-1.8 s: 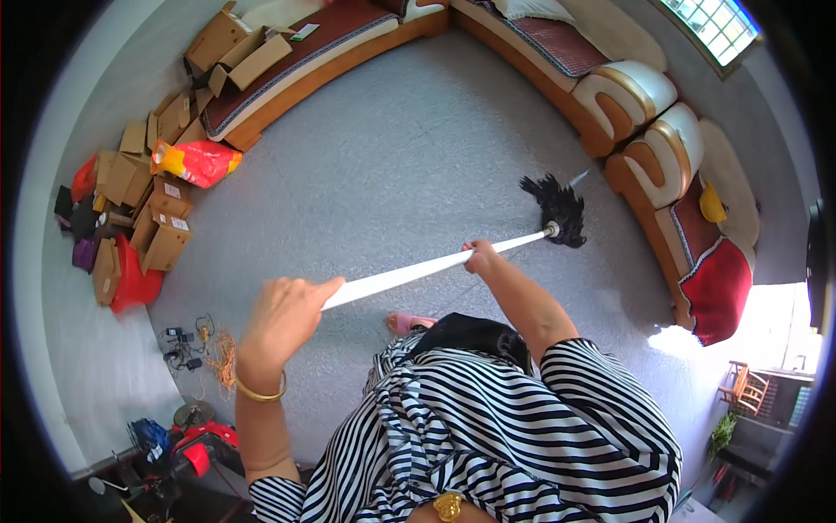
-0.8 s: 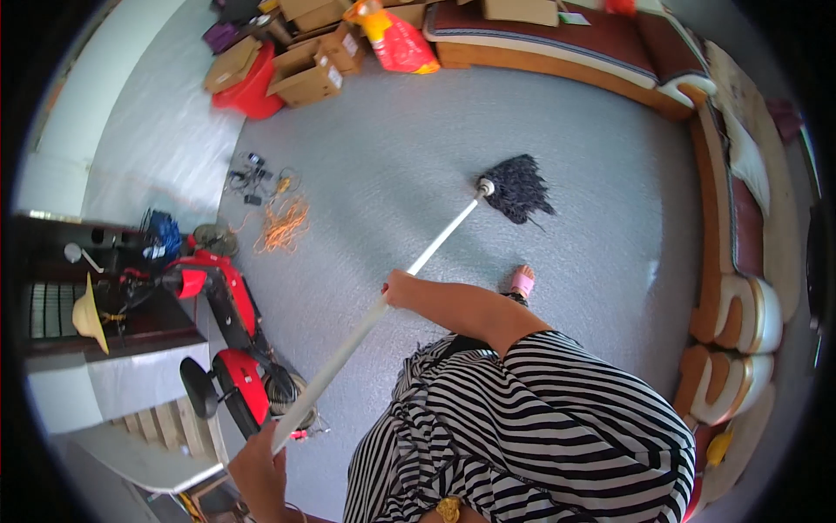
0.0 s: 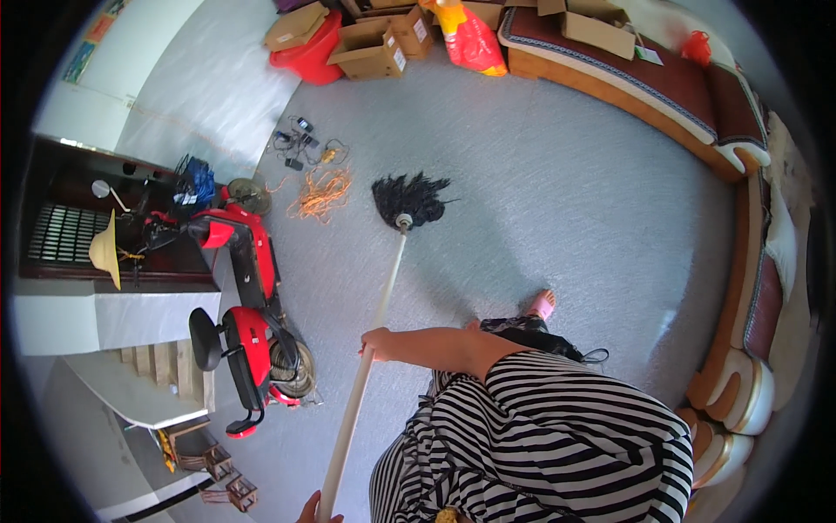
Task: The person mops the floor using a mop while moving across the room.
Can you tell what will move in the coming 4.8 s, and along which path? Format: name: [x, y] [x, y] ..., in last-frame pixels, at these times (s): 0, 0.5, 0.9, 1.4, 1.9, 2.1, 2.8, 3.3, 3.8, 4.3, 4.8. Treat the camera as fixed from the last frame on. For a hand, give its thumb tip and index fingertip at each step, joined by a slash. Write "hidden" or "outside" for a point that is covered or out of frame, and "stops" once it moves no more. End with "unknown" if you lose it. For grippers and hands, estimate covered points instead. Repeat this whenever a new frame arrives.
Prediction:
black string mop with white handle: [384, 306] [447, 231] [547, 188] [640, 201] [696, 263] [703, 291] [665, 307] [570, 190] [456, 160] [516, 244] [512, 408]
left hand: [335, 522]/[317, 502] [377, 444]/[358, 407] [440, 348]/[441, 302] [544, 255]/[562, 220] [638, 243]/[655, 228] [660, 250]/[675, 244] [615, 199]/[635, 211] [388, 119]/[423, 108] [174, 123]/[199, 99] [264, 50]/[307, 26] [478, 189]/[526, 206]
right hand: [361, 347]/[361, 343] [416, 254]/[416, 258] [498, 194]/[498, 198] [602, 195]/[600, 199] [665, 254]/[663, 256] [674, 284]/[670, 285] [635, 297]/[632, 298] [544, 191]/[542, 192] [420, 162]/[419, 164] [492, 204]/[489, 206] [530, 354]/[529, 353]

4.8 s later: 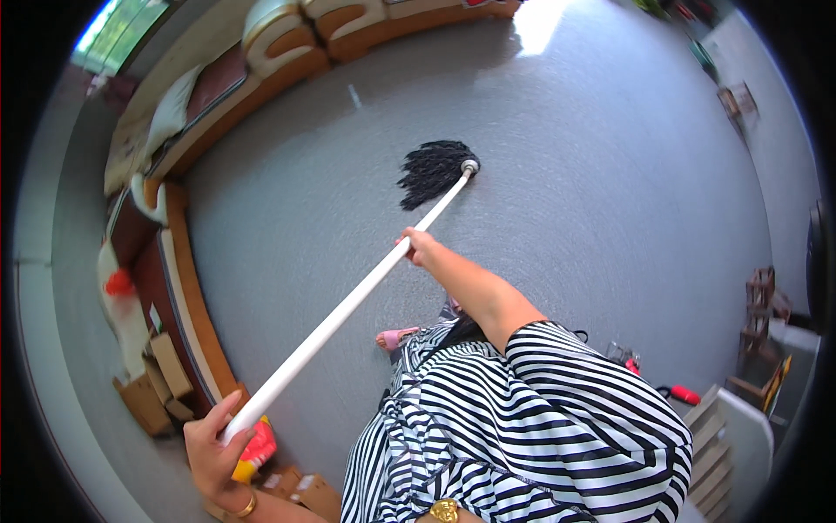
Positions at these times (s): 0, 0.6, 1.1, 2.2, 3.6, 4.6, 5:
black string mop with white handle: [423, 225] [465, 191] [442, 122] [461, 56] [542, 23] [592, 51] [610, 44]
left hand: [248, 443]/[232, 410] [217, 166]/[233, 134] outside outside [493, 12]/[500, 2] [573, 76]/[570, 74] [596, 65]/[594, 64]
right hand: [396, 237]/[398, 237] [472, 195]/[469, 198] [490, 193]/[487, 192] [465, 154]/[462, 150] [508, 40]/[506, 42] [562, 70]/[565, 71] [584, 59]/[587, 60]

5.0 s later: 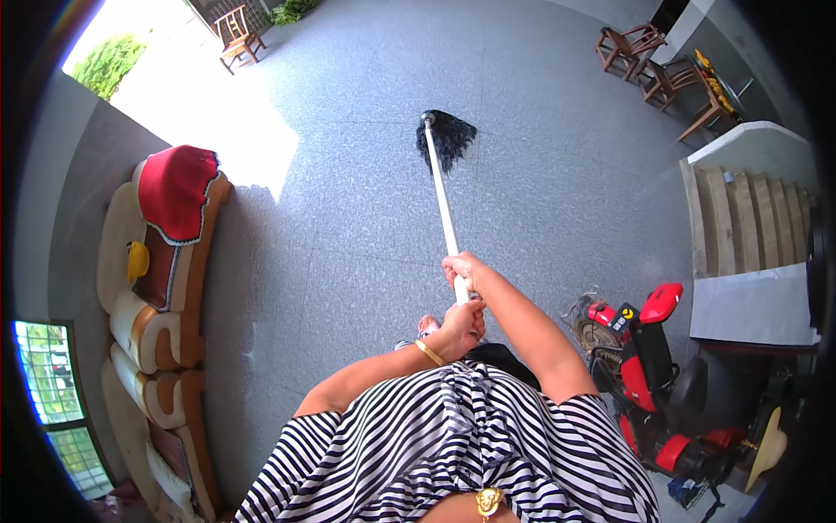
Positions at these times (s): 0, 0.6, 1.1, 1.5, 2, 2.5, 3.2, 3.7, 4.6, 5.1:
black string mop with white handle: [444, 209] [441, 148] [449, 111] [436, 86] [414, 56] [396, 38] [359, 38] [325, 51] [263, 65] [243, 71]
left hand: [483, 304]/[479, 305] [489, 216]/[485, 216] [505, 169]/[503, 169] [492, 130]/[491, 132] [470, 85]/[467, 86] [449, 53]/[445, 55] [415, 38]/[412, 42] [388, 42]/[386, 45] [310, 47]/[309, 49] [283, 53]/[282, 55]
right hand: [442, 264]/[448, 267] [445, 198]/[451, 197] [460, 159]/[466, 157] [449, 126]/[454, 125] [431, 90]/[435, 88] [413, 64]/[417, 62] [380, 59]/[383, 57] [356, 67]/[359, 64] [288, 77]/[289, 75] [264, 83]/[265, 82]

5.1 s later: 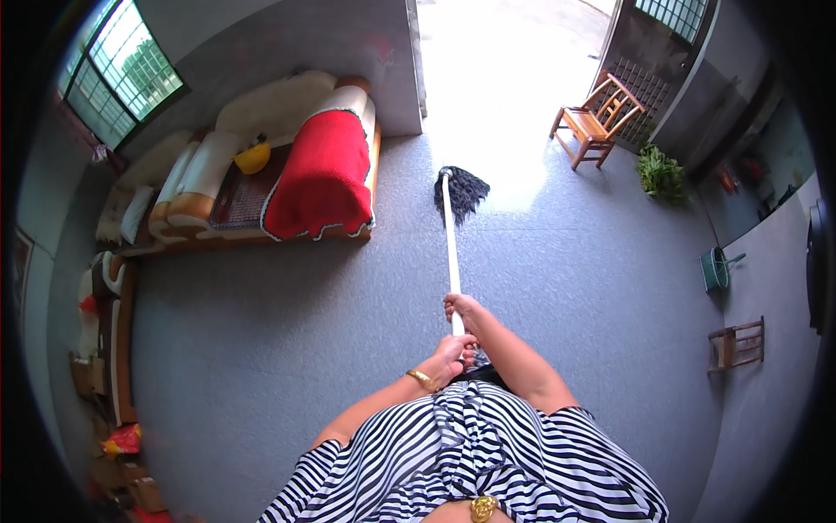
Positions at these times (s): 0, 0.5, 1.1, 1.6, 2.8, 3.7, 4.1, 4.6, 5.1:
black string mop with white handle: [452, 251] [471, 200] [474, 158] [463, 119] [456, 113] [461, 101] [422, 124] [427, 111] [438, 93]
left hand: [476, 340]/[472, 339] [502, 277]/[498, 276] [506, 220]/[502, 220] [486, 161]/[482, 160] [469, 157]/[460, 160] [450, 189]/[445, 184] [352, 149]/[344, 143] [412, 92]/[389, 88] [447, 99]/[430, 98]
right hand: [445, 294]/[446, 296] [465, 249]/[468, 250] [471, 199]/[473, 201] [458, 152]/[460, 154] [450, 137]/[453, 140] [454, 117]/[456, 118] [405, 148]/[405, 151] [410, 152]/[410, 154] [425, 126]/[426, 128]

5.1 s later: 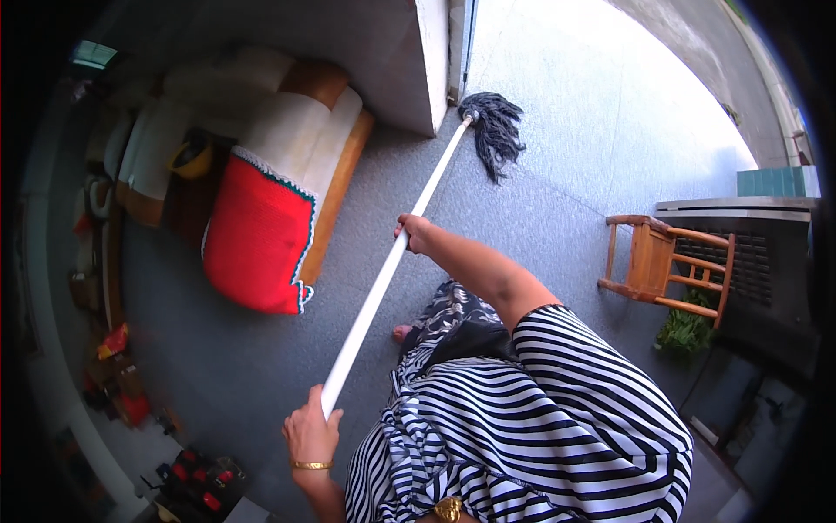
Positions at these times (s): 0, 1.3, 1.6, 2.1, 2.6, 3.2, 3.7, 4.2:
black string mop with white handle: [421, 207] [324, 394] [339, 391] [459, 328] [559, 302] [476, 321] [359, 355] [366, 414]
left hand: [335, 416]/[316, 394] outside outside outside [464, 459]/[475, 432] [364, 521]/[362, 506] outside outside
right hand: [397, 219]/[399, 223] [313, 387]/[316, 389] [322, 381]/[323, 381] [418, 309]/[418, 310] [547, 262]/[546, 262] [450, 285]/[447, 286] [344, 320]/[343, 324] [347, 408]/[351, 408]

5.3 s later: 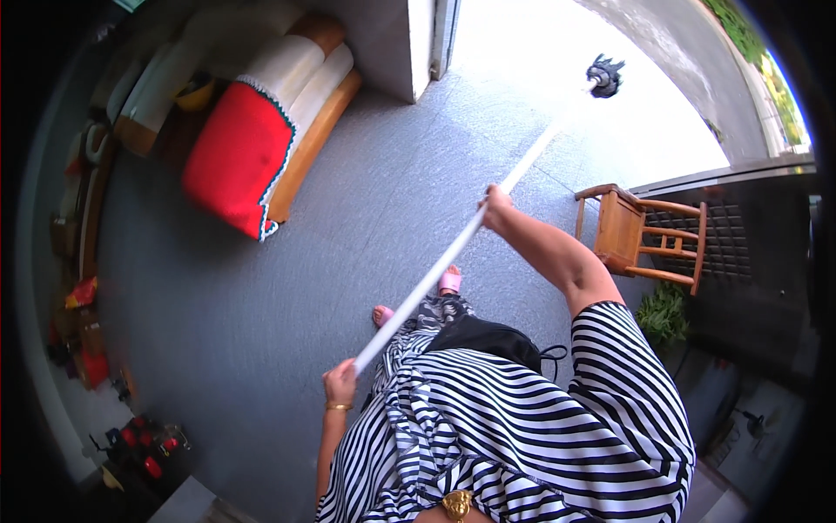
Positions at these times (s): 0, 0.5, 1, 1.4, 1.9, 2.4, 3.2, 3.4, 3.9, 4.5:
black string mop with white handle: [508, 183] [332, 272] [296, 320] [365, 280] [528, 223] [499, 283] [488, 355] [531, 362] [578, 361] [563, 377]
left hand: [354, 368]/[352, 362] [194, 516]/[196, 511] unknown
right hand: [489, 189]/[490, 195] [293, 294]/[298, 301] [266, 336]/[268, 338] [327, 286]/[329, 290] [490, 213]/[489, 216] [457, 240]/[457, 242] [447, 318]/[449, 319] [495, 329]/[495, 331] [528, 352]/[541, 355] [517, 351]/[512, 351]

